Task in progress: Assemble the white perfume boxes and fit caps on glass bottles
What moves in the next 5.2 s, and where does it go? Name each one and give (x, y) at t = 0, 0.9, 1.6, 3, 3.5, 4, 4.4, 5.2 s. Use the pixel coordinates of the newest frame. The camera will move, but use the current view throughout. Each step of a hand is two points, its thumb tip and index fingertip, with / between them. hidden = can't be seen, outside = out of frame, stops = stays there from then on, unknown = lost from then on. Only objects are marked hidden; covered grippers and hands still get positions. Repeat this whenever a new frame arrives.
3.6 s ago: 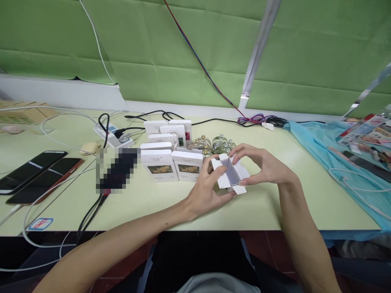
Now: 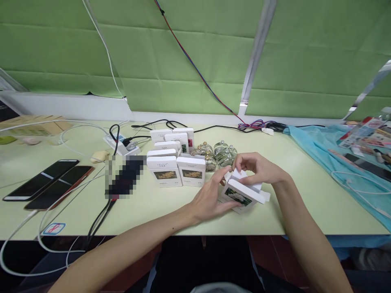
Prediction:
white perfume box with white flower on green picture: (242, 194) (239, 199) (185, 193) (161, 178) (161, 172) stops
left hand: (241, 208)/(230, 167) (230, 211)/(236, 191) (180, 200)/(177, 175) (167, 184)/(152, 165) (169, 182)/(159, 171) (171, 183)/(162, 171) (173, 182)/(162, 170) (171, 182)/(159, 174)
right hand: (238, 183)/(240, 173) (204, 172)/(197, 152) (201, 173)/(196, 166) (197, 178)/(196, 158) (196, 178)/(197, 154) (196, 180)/(196, 158) (195, 180)/(197, 164) (193, 181)/(197, 170)

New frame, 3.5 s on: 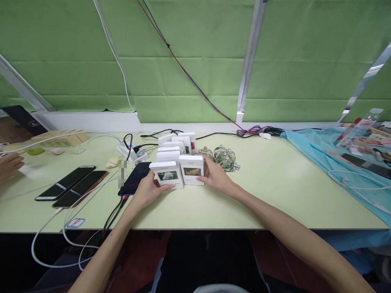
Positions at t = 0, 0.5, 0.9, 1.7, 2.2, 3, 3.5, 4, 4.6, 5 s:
white perfume box with yellow flower picture: (192, 171) (193, 171) (193, 170) (193, 170) (199, 148) (207, 137) (207, 141) (214, 139) (224, 140) (223, 140)
white perfume box with red flower picture: (165, 140) (165, 140) (165, 140) (165, 140) (165, 140) (167, 138) (167, 137) (188, 120) (208, 139) (207, 141)
left hand: (174, 183)/(165, 174) (176, 184)/(167, 174) (177, 183)/(168, 173) (176, 183)/(165, 176) (155, 173)/(162, 174) (172, 139)/(167, 140) (173, 146)/(168, 141) (190, 123)/(189, 116) (207, 139)/(207, 133) (208, 145)/(207, 135)
right hand: (198, 179)/(198, 157) (198, 181)/(198, 161) (197, 181)/(198, 167) (195, 181)/(199, 171) (201, 151)/(209, 148) (210, 139)/(211, 136) (208, 144)/(211, 136) (215, 142)/(216, 136) (228, 140)/(224, 136) (227, 140)/(223, 136)

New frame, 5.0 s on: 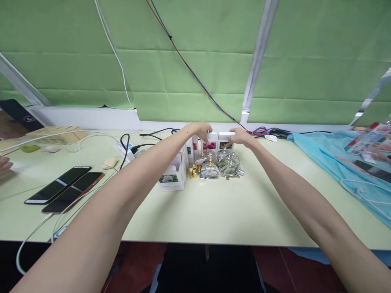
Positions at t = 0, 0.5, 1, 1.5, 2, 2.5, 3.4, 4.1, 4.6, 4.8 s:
left hand: (211, 147)/(210, 136) (223, 131)/(224, 124) (222, 172)/(219, 177) (227, 195)/(217, 202) (222, 196)/(218, 204) (222, 196)/(217, 205) (222, 194)/(218, 204) (223, 195)/(218, 204) (225, 195)/(218, 205) (226, 196)/(219, 205)
right hand: (231, 142)/(227, 137) (231, 141)/(236, 123) (230, 155)/(227, 150) (221, 166)/(218, 166) (216, 173)/(212, 174) (214, 177)/(211, 177) (214, 177)/(211, 177) (215, 175)/(213, 176) stops

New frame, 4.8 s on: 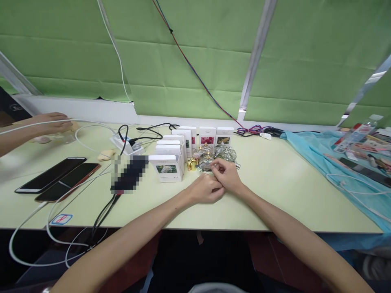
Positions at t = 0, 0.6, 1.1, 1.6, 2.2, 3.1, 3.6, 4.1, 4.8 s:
left hand: (222, 188)/(216, 196) (218, 184)/(227, 181) (220, 187)/(228, 182) (221, 187)/(227, 186) (226, 190)/(215, 198) (227, 194)/(215, 202) stops
right hand: (213, 168)/(211, 169) (197, 158)/(192, 155) (175, 167)/(176, 165) (179, 162)/(187, 169) (197, 154)/(194, 154) (217, 154)/(212, 153) (229, 147)/(230, 149) (226, 154)/(226, 154) (227, 162)/(231, 158)

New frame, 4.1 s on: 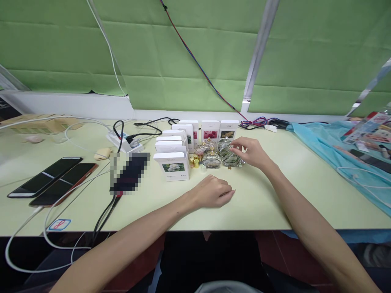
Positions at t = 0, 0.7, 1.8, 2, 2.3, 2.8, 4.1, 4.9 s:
round clear glass perfume bottle: (230, 157) (231, 157) (231, 159) (228, 163) (225, 166) (222, 167) stops
left hand: (233, 192)/(220, 199) (232, 191)/(220, 199) (227, 178)/(223, 175) (226, 178)/(220, 167) (226, 179)/(220, 164) (224, 177)/(217, 164) (222, 172)/(216, 169) (225, 174)/(218, 170)
right hand: (230, 149)/(231, 149) (232, 157)/(236, 153) (230, 164)/(236, 160) (230, 168)/(235, 163) (227, 171)/(230, 165) (222, 171)/(224, 165) (234, 179)/(235, 181) (233, 165)/(232, 167)

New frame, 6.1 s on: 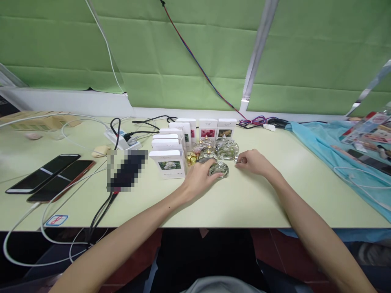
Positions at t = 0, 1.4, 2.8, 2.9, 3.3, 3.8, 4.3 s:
small metallic bottle cap: (236, 160) (225, 156) (219, 159) stops
right hand: (238, 165)/(239, 167) (226, 157)/(225, 156) (222, 162)/(216, 161) stops

